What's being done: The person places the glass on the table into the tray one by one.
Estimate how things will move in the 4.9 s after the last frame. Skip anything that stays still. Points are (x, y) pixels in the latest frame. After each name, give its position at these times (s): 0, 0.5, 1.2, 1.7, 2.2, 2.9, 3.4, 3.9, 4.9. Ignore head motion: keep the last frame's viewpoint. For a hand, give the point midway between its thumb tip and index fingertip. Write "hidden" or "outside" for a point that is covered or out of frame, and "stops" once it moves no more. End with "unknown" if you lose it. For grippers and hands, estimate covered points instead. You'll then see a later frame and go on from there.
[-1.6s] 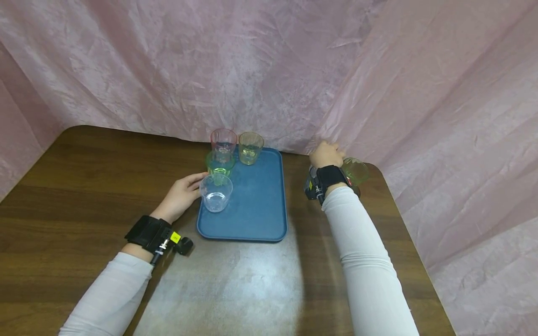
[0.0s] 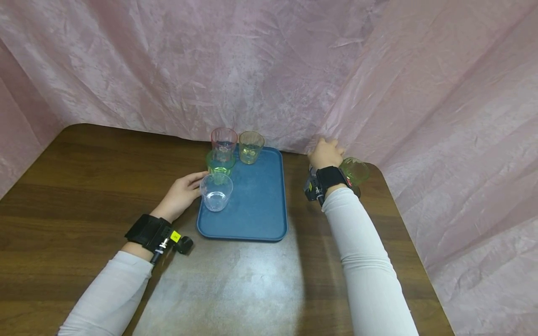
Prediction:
clear plastic cup: hidden (310, 161) (297, 161) (281, 163) (264, 168) (249, 172) (246, 175) stops
right hand: (312, 147) (308, 141) (290, 142) (273, 145) (257, 147) (243, 153) stops

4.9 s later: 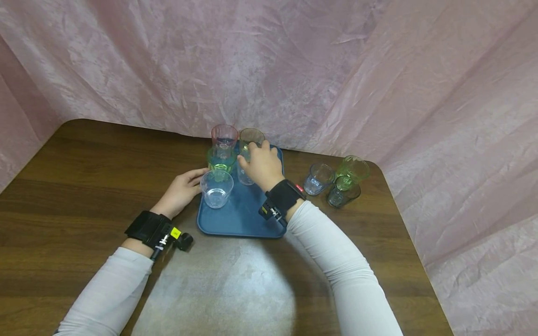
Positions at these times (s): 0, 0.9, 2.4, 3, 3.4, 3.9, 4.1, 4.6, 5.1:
right hand: (242, 152) (254, 144) (312, 160) (310, 164) (309, 164) (308, 164) stops

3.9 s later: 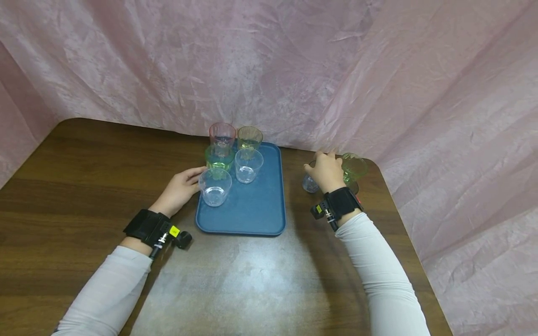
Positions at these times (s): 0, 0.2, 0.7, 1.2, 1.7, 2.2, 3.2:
blue translucent cup: (312, 181) (311, 181) (310, 181) (309, 180) (305, 177) (293, 172) hidden
right hand: (306, 162) (306, 163) (304, 163) (302, 163) (298, 161) (286, 158) unknown

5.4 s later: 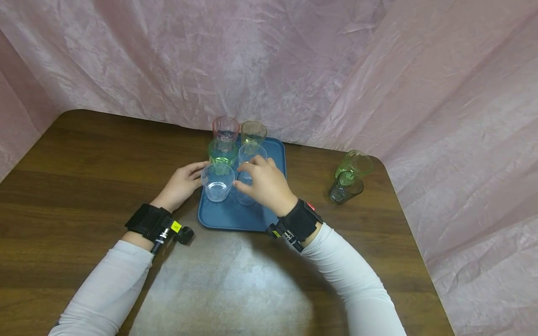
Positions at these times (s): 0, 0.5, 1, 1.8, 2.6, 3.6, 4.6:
right hand: (234, 178) (233, 178) (233, 179) (238, 176) (258, 170) (321, 155) (341, 154)

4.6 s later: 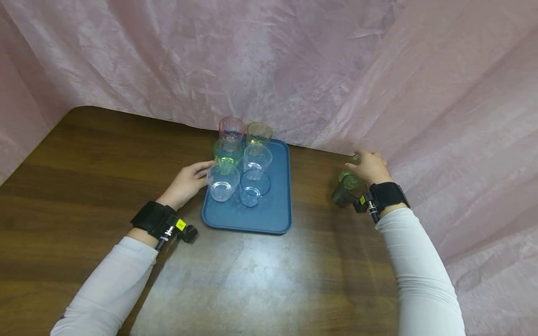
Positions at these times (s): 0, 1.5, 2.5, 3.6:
yellow-green ribbed translucent cup: (352, 175) (351, 173) (343, 166) hidden
right hand: (346, 158) (347, 157) (339, 149) unknown

